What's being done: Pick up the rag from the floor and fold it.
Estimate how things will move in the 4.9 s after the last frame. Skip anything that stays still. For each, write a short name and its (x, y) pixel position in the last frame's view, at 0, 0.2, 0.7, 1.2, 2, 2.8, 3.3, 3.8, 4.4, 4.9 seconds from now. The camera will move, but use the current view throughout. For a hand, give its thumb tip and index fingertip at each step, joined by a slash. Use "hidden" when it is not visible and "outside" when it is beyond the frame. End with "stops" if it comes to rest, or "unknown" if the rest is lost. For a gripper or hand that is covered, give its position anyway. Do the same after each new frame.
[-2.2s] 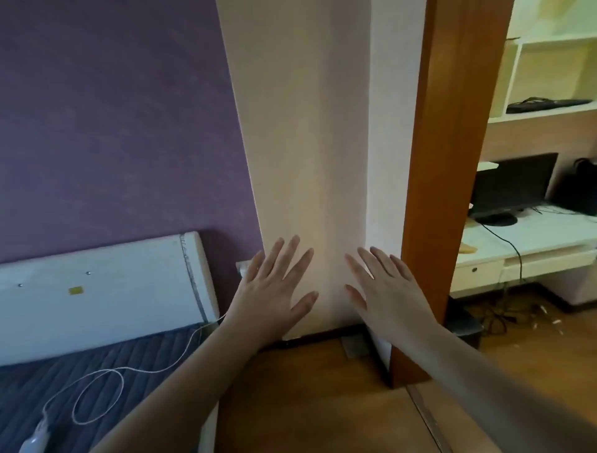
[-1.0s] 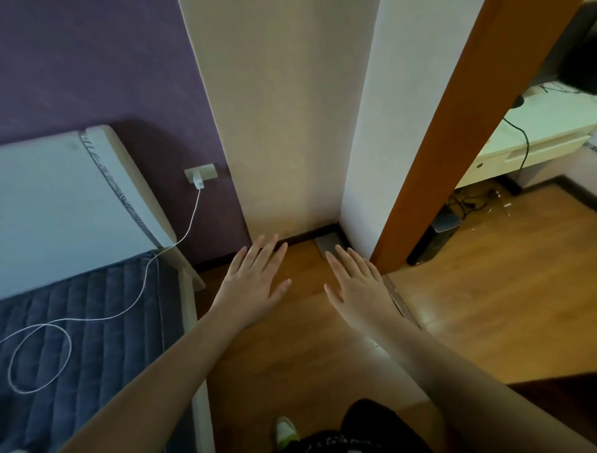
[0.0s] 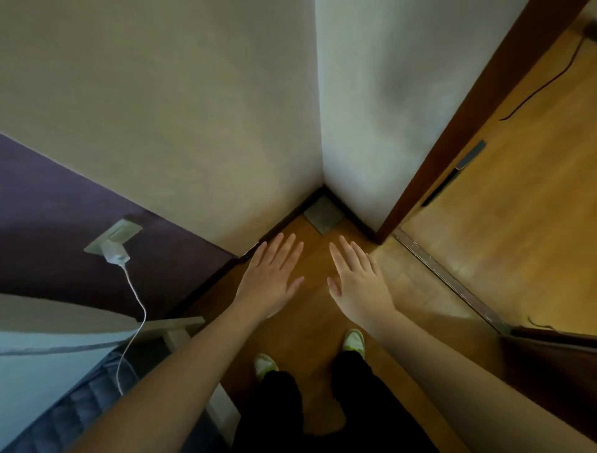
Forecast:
gray cloth rag: (324, 215) (324, 215) (324, 215) (324, 215) (324, 215) (318, 228) (317, 238) (310, 246) (307, 254) (308, 253)
left hand: (304, 274)/(298, 238) (282, 272)/(283, 239) (263, 257)/(267, 235) (297, 249)/(302, 234) (311, 246)/(311, 231) (298, 250)/(301, 237) (299, 245)/(308, 240) (297, 255)/(304, 251) (298, 257)/(300, 257) (302, 248)/(297, 245)
right hand: (326, 277)/(333, 243) (302, 269)/(310, 238) (283, 257)/(293, 237) (309, 257)/(317, 244) (312, 243)/(320, 233) (310, 253)/(316, 246) (313, 263)/(314, 258) (315, 264)/(317, 260) (316, 265)/(318, 262) (321, 247)/(322, 247)

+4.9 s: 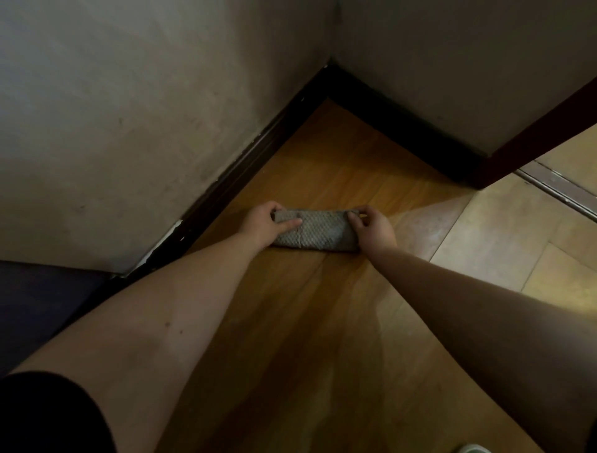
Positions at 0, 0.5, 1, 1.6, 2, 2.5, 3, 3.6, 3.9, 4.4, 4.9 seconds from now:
gray cloth rag: (317, 231) (318, 227) (315, 218) (323, 234) (326, 234) (324, 233) (322, 232) (315, 198) (304, 196) (303, 196) (308, 188)
left hand: (302, 220)/(287, 215) (286, 212)/(283, 202) (286, 206)/(276, 196) (288, 261)/(290, 240) (294, 247)/(296, 233) (299, 249)/(294, 244) (297, 234)/(288, 213) (303, 204)/(299, 193) (301, 199)/(295, 190) (286, 180)/(301, 188) (284, 164)/(313, 187)
right hand: (351, 211)/(350, 210) (351, 220)/(354, 212) (349, 214)/(354, 202) (363, 239)/(353, 233) (358, 229)/(370, 223) (362, 225)/(369, 226) (349, 229)/(359, 222) (341, 195)/(346, 171) (321, 197)/(326, 177) (311, 204)/(313, 185) (306, 206)/(310, 185)

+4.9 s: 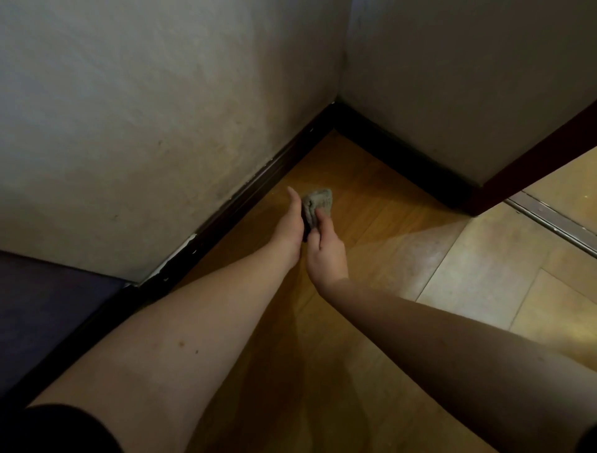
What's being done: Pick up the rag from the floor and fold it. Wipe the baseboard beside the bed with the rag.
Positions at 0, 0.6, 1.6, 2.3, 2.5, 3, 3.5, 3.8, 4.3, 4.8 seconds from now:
gray cloth rag: (316, 208) (315, 224) (310, 214) (294, 223) (286, 233) (252, 263) (177, 324) (135, 353) (110, 372) (16, 438)
left hand: (295, 186)/(319, 208) (313, 209)/(306, 208) (304, 203)/(295, 192) (303, 240)/(296, 212) (297, 252)/(291, 227) (266, 273)/(249, 259) (191, 327)/(178, 321) (148, 357)/(123, 358) (117, 386)/(88, 375) (33, 432)/outside
right hand: (313, 225)/(317, 206) (329, 204)/(326, 210) (308, 213)/(312, 206) (292, 228)/(300, 215) (285, 238)/(290, 202) (258, 262)/(257, 247) (186, 324)/(180, 307) (154, 343)/(153, 322) (174, 377)/(171, 342) (172, 377)/(164, 343)

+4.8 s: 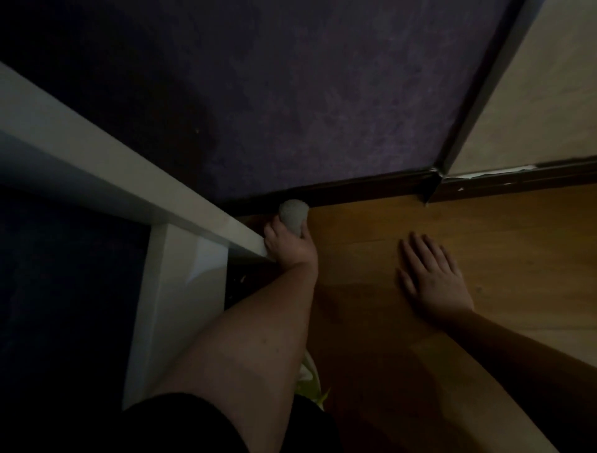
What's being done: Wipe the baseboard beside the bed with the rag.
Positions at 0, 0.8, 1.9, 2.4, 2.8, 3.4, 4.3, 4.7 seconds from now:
gray cloth rag: (293, 217) (422, 200) (356, 193) (428, 178) (386, 185) (319, 195) (437, 222) (423, 229)
left hand: (303, 222)/(278, 217) (425, 210)/(406, 187) (368, 199)/(347, 187) (433, 188)/(416, 165) (386, 194)/(376, 171) (320, 203)/(312, 181) (447, 239)/(439, 206) (440, 249)/(420, 216)
right hand: (400, 268)/(407, 238) (404, 292)/(408, 253) (402, 294)/(408, 252) (403, 293)/(409, 251) (404, 294)/(409, 252) (406, 290)/(406, 251) (469, 214)/(450, 214) (470, 217)/(444, 217)

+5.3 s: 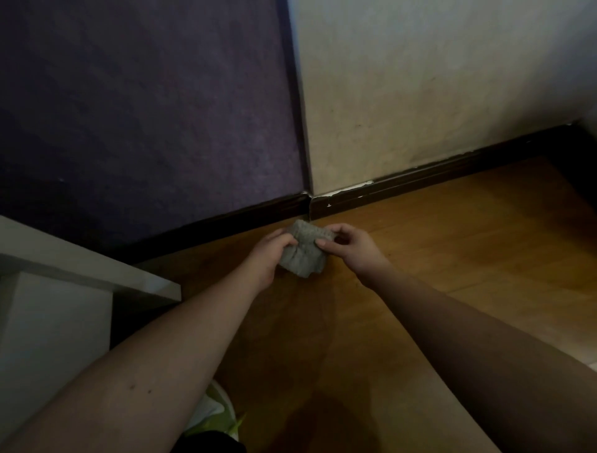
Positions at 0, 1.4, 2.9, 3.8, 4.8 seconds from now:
gray cloth rag: (304, 248) (329, 239) (335, 224) (330, 231) (409, 200)
left hand: (296, 240)/(301, 227) (321, 240)/(318, 222) (324, 228)/(318, 216) (328, 287)/(305, 240) (362, 301)/(343, 240)
right hand: (319, 243)/(321, 234) (340, 234)/(342, 231) (338, 236)/(344, 224) (326, 241)/(336, 222) (402, 210)/(416, 195)

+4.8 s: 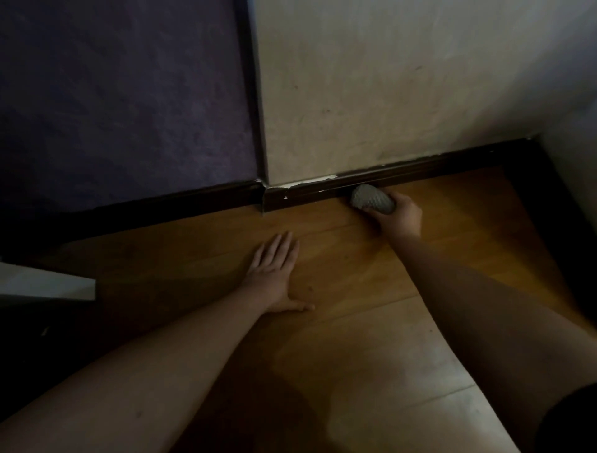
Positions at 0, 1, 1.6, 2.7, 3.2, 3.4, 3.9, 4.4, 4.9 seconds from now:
gray cloth rag: (371, 199) (349, 196) (309, 206) (406, 187) (418, 197) (394, 205) (381, 209) (371, 198) (440, 184)
left hand: (312, 305)/(298, 237) (303, 303)/(272, 248) (302, 302)/(273, 249) (305, 301)/(292, 244) (341, 277)/(339, 250) (346, 261)/(348, 224) (344, 270)/(344, 217) (360, 263)/(343, 216) (366, 262)/(343, 217)
right hand: (363, 209)/(379, 194) (343, 207)/(358, 189) (301, 216)/(319, 196) (400, 195)/(415, 178) (405, 201)/(426, 190) (386, 208)/(402, 198) (375, 215)/(388, 199) (365, 205)/(379, 191) (433, 191)/(449, 181)

